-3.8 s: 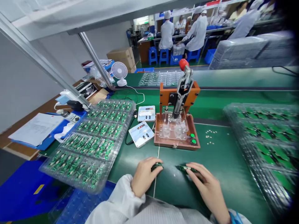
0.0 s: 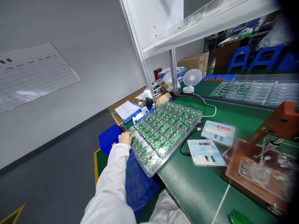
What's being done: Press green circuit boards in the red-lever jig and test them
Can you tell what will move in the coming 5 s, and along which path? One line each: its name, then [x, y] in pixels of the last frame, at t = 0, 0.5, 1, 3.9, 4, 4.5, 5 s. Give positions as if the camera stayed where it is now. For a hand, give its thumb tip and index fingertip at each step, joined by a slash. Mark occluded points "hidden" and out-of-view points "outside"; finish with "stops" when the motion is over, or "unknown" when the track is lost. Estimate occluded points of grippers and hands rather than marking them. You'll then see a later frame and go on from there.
green circuit board: [134, 134] [132, 134] [178, 154] hidden hidden hidden hidden
green circuit board: hidden hidden hidden [168, 157] [200, 187] outside outside
left hand: [132, 135]/[132, 134] [133, 134]/[131, 133] [175, 156]/[174, 152] [167, 160]/[165, 154] [197, 192]/[192, 181] outside outside

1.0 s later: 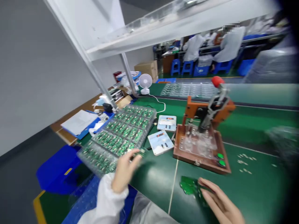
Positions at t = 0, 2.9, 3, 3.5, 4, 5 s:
green circuit board: hidden [132, 161] [159, 175] [183, 204] [189, 206] [174, 161]
green circuit board: hidden hidden hidden [201, 223] [202, 223] [205, 148]
left hand: [137, 157]/[137, 154] [130, 165]/[129, 159] [156, 182]/[154, 173] [193, 212]/[196, 213] [189, 209]/[195, 209] [176, 157]/[176, 154]

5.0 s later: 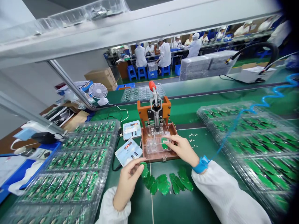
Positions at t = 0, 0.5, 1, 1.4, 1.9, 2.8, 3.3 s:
red-handled jig lever: [152, 85] [152, 85] [152, 85] [152, 85] [151, 84] [157, 124] [158, 123]
green circuit board: [144, 169] [153, 146] stops
left hand: [144, 165]/[145, 161] [152, 142]/[153, 139] [152, 143]/[154, 140] [151, 159]/[153, 155] [168, 181]/[172, 172] [169, 177]/[173, 175] [136, 153]/[136, 137]
right hand: [167, 142]/[161, 139] [165, 142]/[162, 136] [165, 142]/[162, 137] [177, 132]/[173, 127] [149, 63]/[147, 76] [162, 141]/[154, 134] [163, 142]/[156, 134]

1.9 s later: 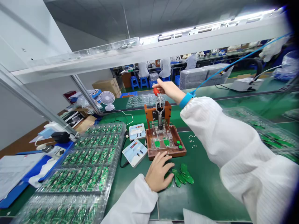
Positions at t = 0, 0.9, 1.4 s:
red-handled jig lever: [156, 91] [162, 119] [162, 118]
left hand: [171, 174]/[174, 166] [172, 171]/[175, 169] [141, 152]/[141, 137]
right hand: [155, 76]/[153, 85] [165, 134]/[160, 125] [166, 134]/[162, 124]

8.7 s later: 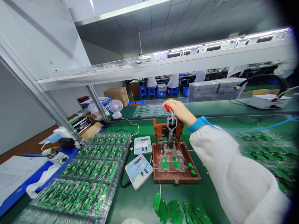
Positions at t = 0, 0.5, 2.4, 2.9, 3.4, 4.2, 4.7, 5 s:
green circuit board: [176, 163] [176, 163] outside outside hidden hidden hidden hidden
right hand: [165, 101]/[163, 108] [188, 150]/[186, 151] outside outside outside [198, 209]/[195, 195] [202, 202]/[191, 193] [200, 206]/[191, 191]

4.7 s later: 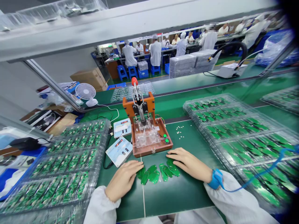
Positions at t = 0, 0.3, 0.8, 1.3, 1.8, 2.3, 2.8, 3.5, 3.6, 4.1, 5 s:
red-handled jig lever: [134, 81] [134, 81] [134, 81] [134, 81] [134, 81] [134, 81] [134, 81] [137, 119] [138, 117] [139, 117] [142, 121]
green circuit board: [140, 172] [137, 172] [132, 151] [143, 141] stops
green circuit board: [172, 165] [172, 163] [170, 160] [170, 147] [153, 138] [153, 139] [151, 138] [151, 138] [151, 138] [151, 138] hidden
left hand: [133, 172]/[145, 166] [134, 175]/[140, 167] [133, 147]/[134, 145] [143, 137]/[143, 135] [142, 138]/[143, 135] [136, 136]/[138, 131] [166, 170]/[170, 159] [167, 167]/[169, 162] [167, 167]/[168, 162] [130, 143]/[133, 142] [126, 152]/[123, 130]
right hand: [173, 161]/[165, 158] [172, 164]/[166, 156] [172, 159]/[167, 158] [173, 147]/[170, 144] [153, 133]/[151, 133] [152, 135]/[151, 128] [144, 79]/[145, 78] [145, 127]/[130, 123] [147, 130]/[133, 129] [146, 130]/[136, 126] [146, 130]/[136, 125]

